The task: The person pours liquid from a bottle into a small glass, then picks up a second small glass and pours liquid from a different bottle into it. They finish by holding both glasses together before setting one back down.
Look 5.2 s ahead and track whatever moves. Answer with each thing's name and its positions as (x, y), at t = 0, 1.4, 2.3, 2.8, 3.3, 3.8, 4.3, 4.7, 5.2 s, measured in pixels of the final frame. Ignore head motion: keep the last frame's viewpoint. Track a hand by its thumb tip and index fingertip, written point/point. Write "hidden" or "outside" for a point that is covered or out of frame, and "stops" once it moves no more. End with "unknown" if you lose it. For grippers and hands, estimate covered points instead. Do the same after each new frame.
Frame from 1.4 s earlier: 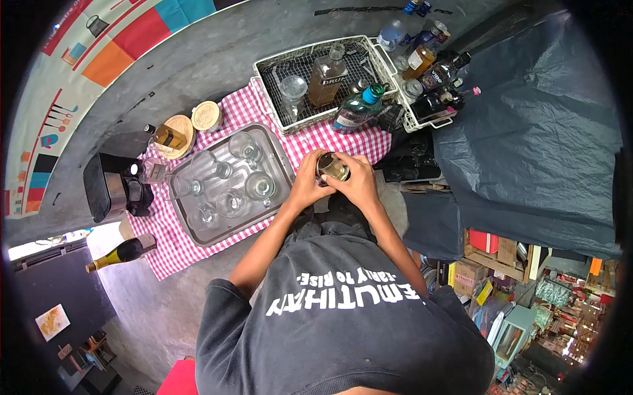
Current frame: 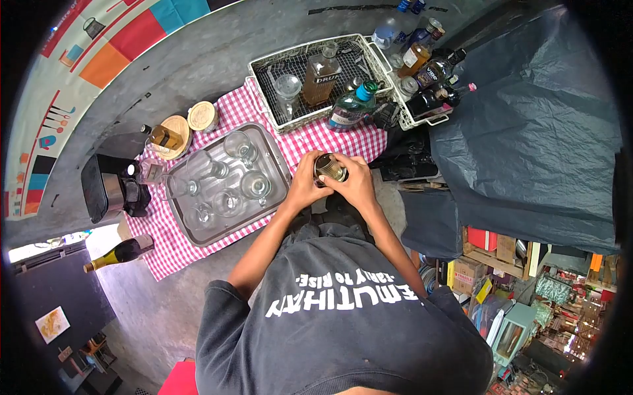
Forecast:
clear shot glass: (332, 170) (331, 166) (329, 161) (331, 163) (342, 154) (357, 155) (357, 154) (352, 156) (340, 157)
steel shaker cup: (326, 169) (324, 165) (319, 161) (320, 160) (314, 152) (300, 143) (301, 143) (303, 140) (303, 137)
left hand: (332, 187)/(321, 152) (329, 183)/(317, 148) (326, 180)/(311, 145) (328, 175)/(311, 145) (324, 167)/(304, 138) (312, 154)/(290, 131) (310, 156)/(291, 129) (311, 153)/(289, 125) (332, 174)/(322, 141)
right hand: (323, 180)/(334, 156) (321, 174)/(331, 152) (321, 174)/(332, 158) (323, 174)/(337, 164) (331, 163)/(345, 158) (349, 159)/(360, 153) (347, 162)/(359, 146) (341, 164)/(353, 147) (331, 166)/(343, 147)

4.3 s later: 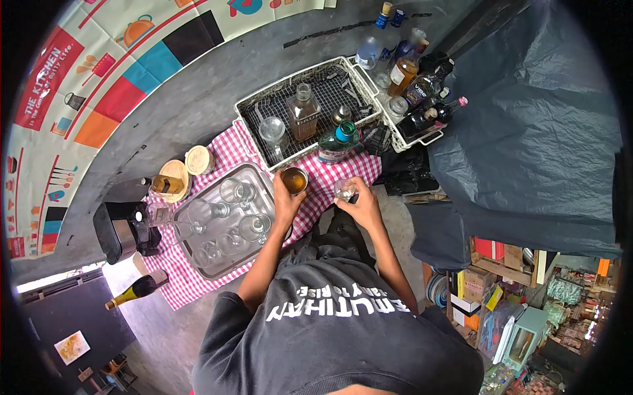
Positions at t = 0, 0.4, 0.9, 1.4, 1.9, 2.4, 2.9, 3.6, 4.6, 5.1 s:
clear shot glass: (345, 191) (340, 194) (329, 197) (314, 199) (314, 181) (320, 180) (320, 176) (312, 167) (312, 172) (308, 174)
green bottle with blue neck: (337, 143) (337, 143) (337, 143) (337, 143) (337, 143) (335, 144) (334, 143) (334, 142) (335, 144) (348, 161)
left hand: (303, 193)/(281, 170) (304, 191)/(279, 167) (322, 214)/(310, 183) (320, 211)/(307, 189) (327, 185)/(308, 173) (333, 182)/(311, 174) (333, 177)/(313, 171) (324, 167)/(304, 160) (323, 170)/(302, 166) (321, 173)/(300, 166)
right hand: (336, 200)/(348, 182) (330, 204)/(341, 185) (320, 206)/(330, 187) (317, 210)/(323, 186) (349, 162)/(358, 127) (345, 159)/(345, 126) (337, 158)/(342, 129) (336, 160)/(335, 132) (338, 163)/(331, 139) (356, 179)/(345, 155)

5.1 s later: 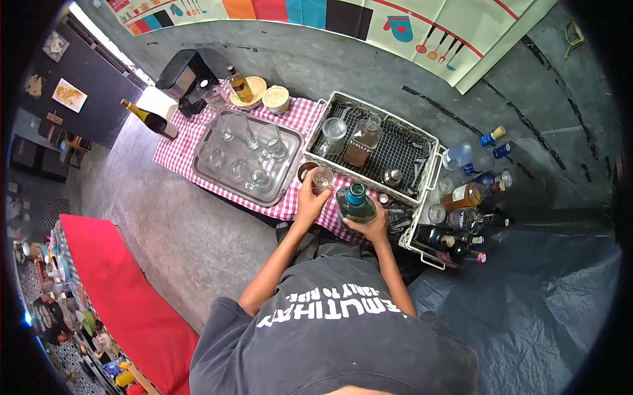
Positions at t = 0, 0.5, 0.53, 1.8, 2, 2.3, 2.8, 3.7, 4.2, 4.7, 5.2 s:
clear shot glass: (321, 180) (326, 180) (327, 180) (337, 195) (338, 197) (340, 200) (344, 201) stops
green bottle with blue neck: (355, 203) (355, 211) (355, 211) (368, 234) (369, 236) (368, 239) (372, 241) stops
left hand: (330, 189)/(322, 170) (335, 190)/(329, 172) (335, 189)/(329, 171) (343, 207)/(340, 184) (344, 209)/(341, 186) (344, 211)/(343, 187) (347, 213)/(346, 190) stops
right hand: (345, 220)/(358, 197) (345, 226)/(357, 201) (345, 225)/(357, 200) (360, 249)/(374, 232) (360, 251)/(374, 235) (359, 254)/(373, 237) (364, 256)/(377, 239) stops

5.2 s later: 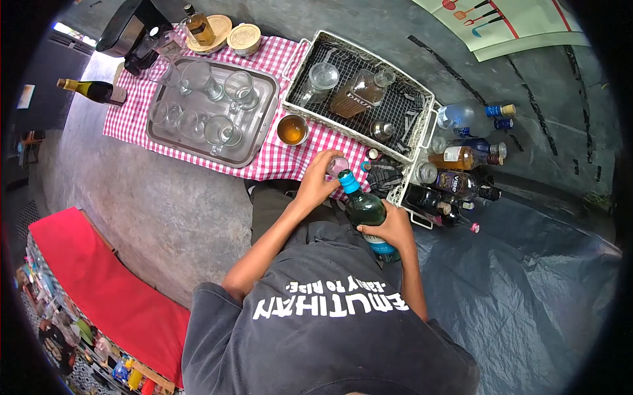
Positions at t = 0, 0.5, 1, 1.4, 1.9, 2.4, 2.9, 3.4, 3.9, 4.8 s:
clear shot glass: (337, 167) (336, 167) (335, 166) (335, 166) (335, 166) (334, 165) (334, 164) (329, 160) (305, 152) (296, 149)
green bottle with blue neck: (367, 211) (366, 210) (365, 211) (364, 211) (364, 210) (364, 209) (365, 209) (370, 202) (370, 166) (356, 138)
left hand: (338, 180)/(341, 154) (337, 179)/(339, 154) (338, 178)/(339, 154) (336, 178)/(337, 153) (336, 178)/(338, 153) (336, 177)/(337, 153) (338, 177)/(338, 152) (339, 173)/(334, 147) (323, 162)/(310, 139) (314, 157)/(299, 135)
right hand: (360, 229)/(373, 210) (360, 229)/(372, 209) (360, 228)/(371, 207) (359, 228)/(370, 208) (358, 227)/(371, 209) (358, 226)/(371, 207) (358, 225)/(372, 207) (361, 219)/(375, 197) (359, 181)/(369, 154) (348, 153)/(357, 129)

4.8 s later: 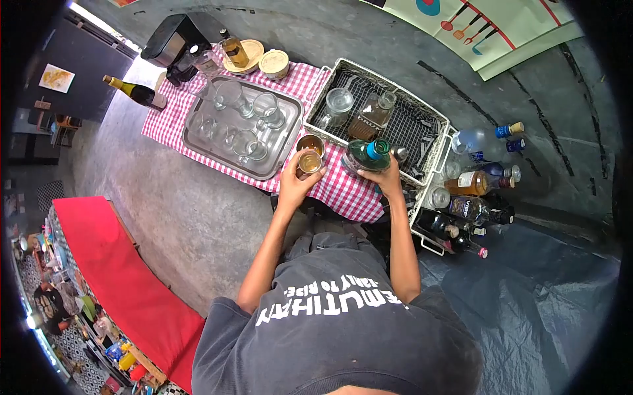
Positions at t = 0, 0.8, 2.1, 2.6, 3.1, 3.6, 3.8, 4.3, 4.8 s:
clear shot glass: (309, 164) (310, 159) (309, 169) (316, 179) (319, 188) (315, 195) stops
left hand: (324, 172)/(312, 152) (325, 167)/(316, 148) (307, 184)/(321, 157) (304, 188)/(318, 160) (304, 170)/(299, 131) (311, 168)/(305, 136) (313, 167)/(307, 134) (311, 167)/(312, 135) (308, 173)/(307, 140)
right hand: (358, 172)/(368, 150) (357, 177)/(380, 148) (300, 175)/(321, 161) (303, 179)/(327, 174) (307, 185)/(327, 183) (301, 192)/(323, 192) stops

